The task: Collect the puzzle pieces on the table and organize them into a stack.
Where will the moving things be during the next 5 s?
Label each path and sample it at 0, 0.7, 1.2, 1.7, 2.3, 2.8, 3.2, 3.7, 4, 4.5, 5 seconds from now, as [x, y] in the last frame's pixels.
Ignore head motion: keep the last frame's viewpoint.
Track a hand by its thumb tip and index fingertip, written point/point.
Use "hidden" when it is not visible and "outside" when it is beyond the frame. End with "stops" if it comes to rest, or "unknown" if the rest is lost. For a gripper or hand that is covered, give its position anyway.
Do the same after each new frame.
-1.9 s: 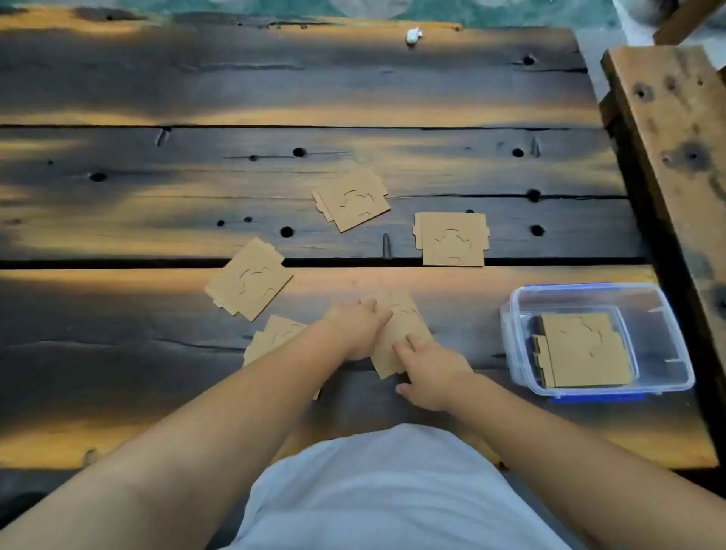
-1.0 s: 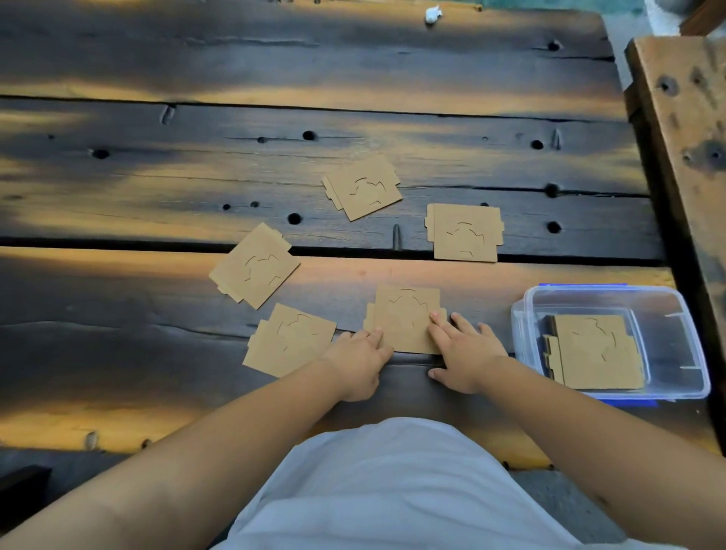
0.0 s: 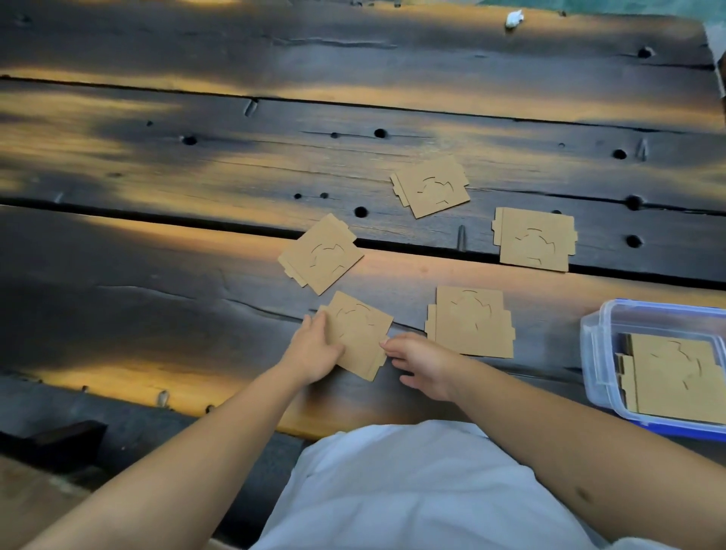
brown cardboard puzzle piece: [355, 335] [404, 331] [489, 312] [494, 307] [458, 333] [347, 331] [302, 276] [293, 250] [293, 250] [303, 244] [301, 246]
brown cardboard puzzle piece: [321, 254] [321, 254] [321, 254] [321, 254] [321, 254] [321, 254] [321, 254] [321, 254] [321, 238] [301, 284] [299, 297]
left hand: [339, 346]/[328, 320] [362, 333]/[369, 326] [441, 322]/[442, 321] [444, 317]/[445, 325] [397, 338]/[399, 333] [314, 322]/[316, 317] [292, 259]/[304, 253] [301, 244]/[311, 232] [295, 264]/[303, 253] [314, 251]/[323, 224] [307, 258]/[311, 230]
right hand: [378, 340]/[386, 338] [425, 333]/[430, 331] [503, 321]/[500, 317] [502, 322]/[508, 317] [486, 343]/[487, 338] [398, 343]/[395, 339] [353, 317]/[352, 316] [328, 289]/[327, 290] [343, 282]/[340, 282] [330, 292]/[334, 293] [323, 287]/[335, 293]

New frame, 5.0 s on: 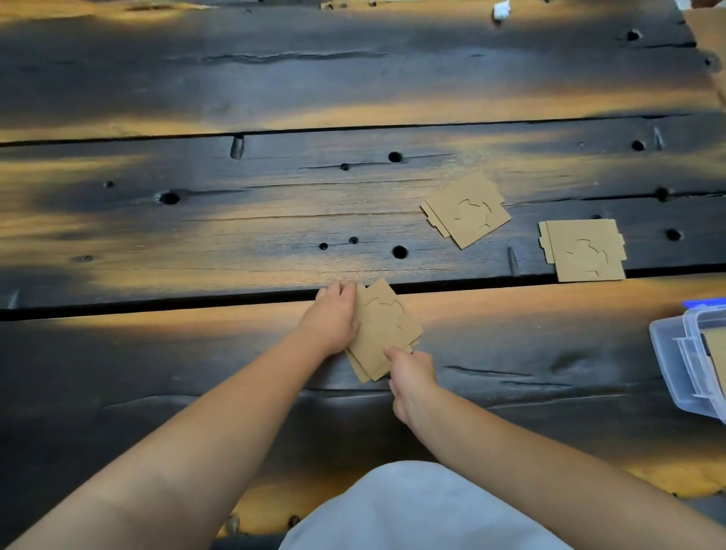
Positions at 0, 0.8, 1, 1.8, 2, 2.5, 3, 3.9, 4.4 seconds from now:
brown cardboard puzzle piece: [382, 328] [475, 355] [526, 347] [585, 267] [594, 255] [576, 260] [523, 272] [481, 219] [483, 223]
brown cardboard puzzle piece: [583, 249] [583, 249] [583, 249] [583, 249] [583, 249] [566, 228] hidden hidden hidden
brown cardboard puzzle piece: [466, 210] [466, 210] [466, 210] [466, 210] [466, 210] [466, 210] [466, 210] [466, 181] hidden
left hand: [359, 320]/[351, 285] [446, 351]/[433, 341] [497, 342]/[486, 328] [557, 259]/[551, 246] [568, 239]/[563, 223] [558, 252]/[541, 238] [504, 276]/[496, 266] [463, 212]/[442, 201] [470, 222]/[451, 206]
right hand: [385, 349]/[395, 349] [507, 363]/[510, 355] [561, 356]/[557, 345] [610, 284]/[608, 278] [603, 283]/[609, 272] [592, 273]/[594, 263] [542, 276]/[552, 252] [493, 227]/[496, 223] [487, 236]/[502, 230]

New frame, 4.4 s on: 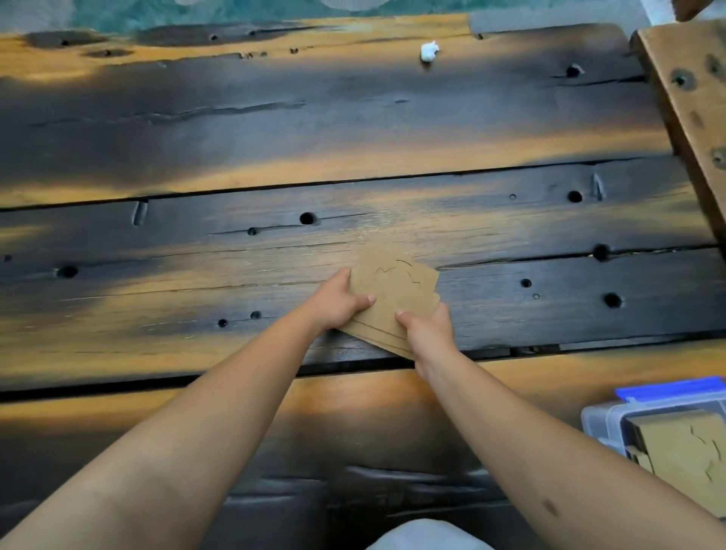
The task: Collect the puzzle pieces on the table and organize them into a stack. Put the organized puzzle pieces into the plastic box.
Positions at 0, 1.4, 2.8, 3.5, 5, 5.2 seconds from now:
brown cardboard puzzle piece: [394, 295] [450, 489] [476, 523] [461, 515] [468, 509] [472, 518]
left hand: [374, 296]/[360, 275] [427, 507]/[403, 443] [433, 498]/[439, 478] [435, 497]/[401, 463] [432, 489]/[423, 480] [439, 494]/[414, 443]
right hand: [396, 310]/[418, 300] [462, 504]/[497, 439] [514, 486]/[519, 496] [457, 478]/[437, 466] [526, 446]/[503, 425] [464, 477]/[443, 463]

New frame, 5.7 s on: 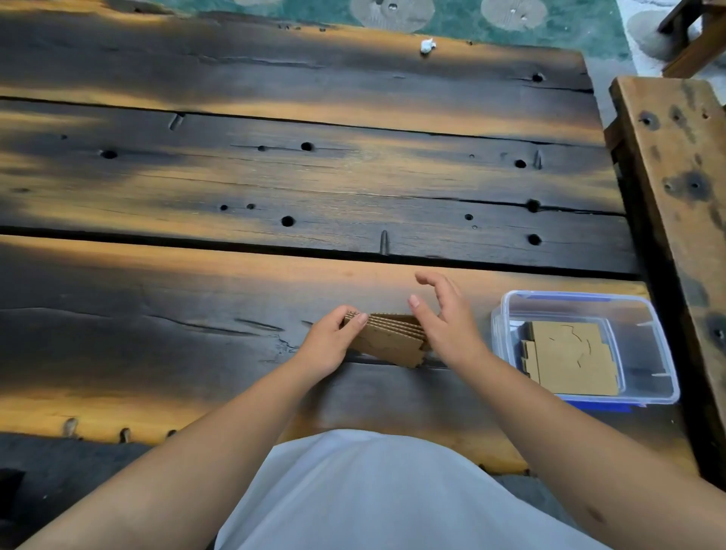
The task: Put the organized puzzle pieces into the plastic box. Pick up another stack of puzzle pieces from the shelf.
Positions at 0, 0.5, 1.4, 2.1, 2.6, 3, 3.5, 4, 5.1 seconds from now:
brown cardboard puzzle piece: [386, 340] [384, 338] [393, 330] [486, 375] [558, 382] [605, 352] [586, 354] [595, 360] [596, 368]
left hand: [363, 314]/[364, 327] [365, 334]/[357, 318] [363, 332]/[350, 305] [454, 359]/[442, 340] [505, 358]/[508, 326] [562, 346]/[568, 323] [560, 354]/[550, 345] [578, 354]/[552, 324] [677, 333]/[647, 239]
right hand: [410, 297]/[413, 275] [402, 355]/[410, 336] [422, 341]/[434, 307] [514, 392]/[537, 362] [586, 394]/[610, 365] [625, 360]/[636, 334] [607, 356]/[604, 337] [607, 350]/[609, 331] [660, 347]/[684, 278]

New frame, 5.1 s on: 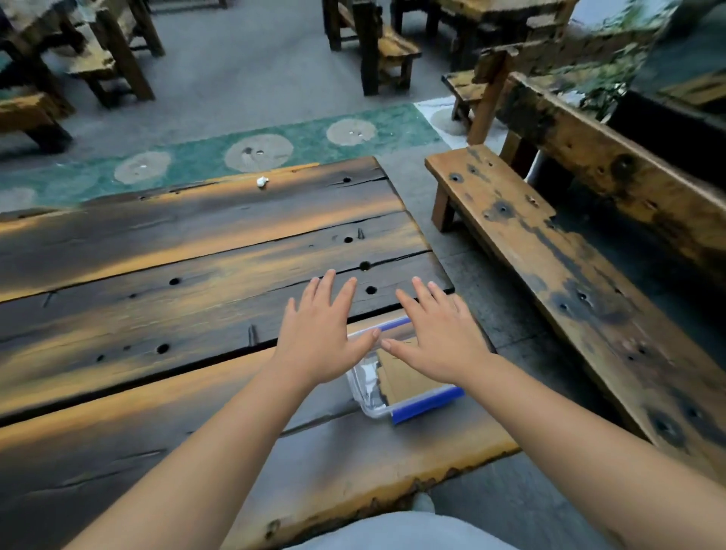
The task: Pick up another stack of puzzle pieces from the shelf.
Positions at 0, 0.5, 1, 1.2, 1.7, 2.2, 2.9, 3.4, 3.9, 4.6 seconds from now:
left hand: [377, 325]/[351, 273] [389, 362]/[384, 299] [585, 497]/[599, 413] outside outside unknown
right hand: [381, 337]/[400, 287] [392, 372]/[434, 318] [591, 510]/[648, 461] outside unknown

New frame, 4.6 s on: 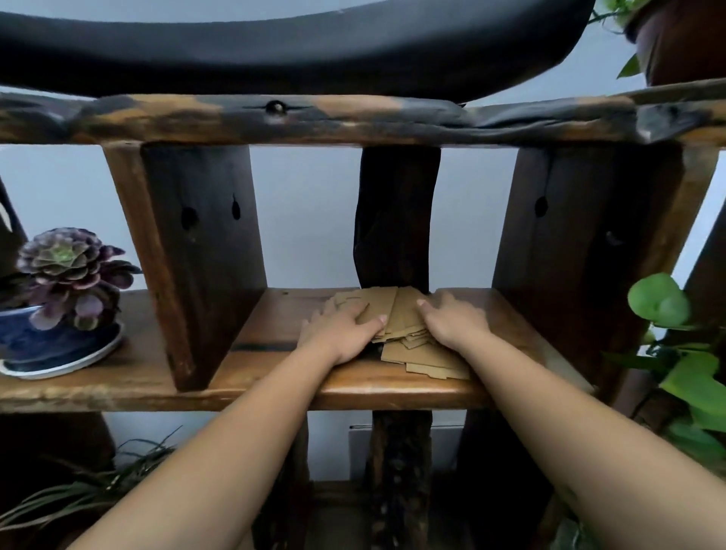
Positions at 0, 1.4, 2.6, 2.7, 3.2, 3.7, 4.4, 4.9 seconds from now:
stack of cardboard puzzle pieces: [399, 323] [413, 297] [406, 314] [406, 313] [408, 318] [410, 312] [409, 312] [411, 322]
left hand: [384, 316]/[365, 301] [397, 311]/[368, 290] [385, 320]/[363, 280] [386, 321]/[370, 284] [385, 323]/[375, 286] [387, 316]/[371, 295] [385, 324]/[370, 299] [389, 331]/[374, 313]
right hand: [419, 297]/[438, 297] [417, 304]/[441, 290] [419, 334]/[464, 271] [416, 336]/[457, 271] [417, 338]/[455, 275] [419, 329]/[450, 287] [424, 327]/[450, 289] [429, 330]/[448, 306]

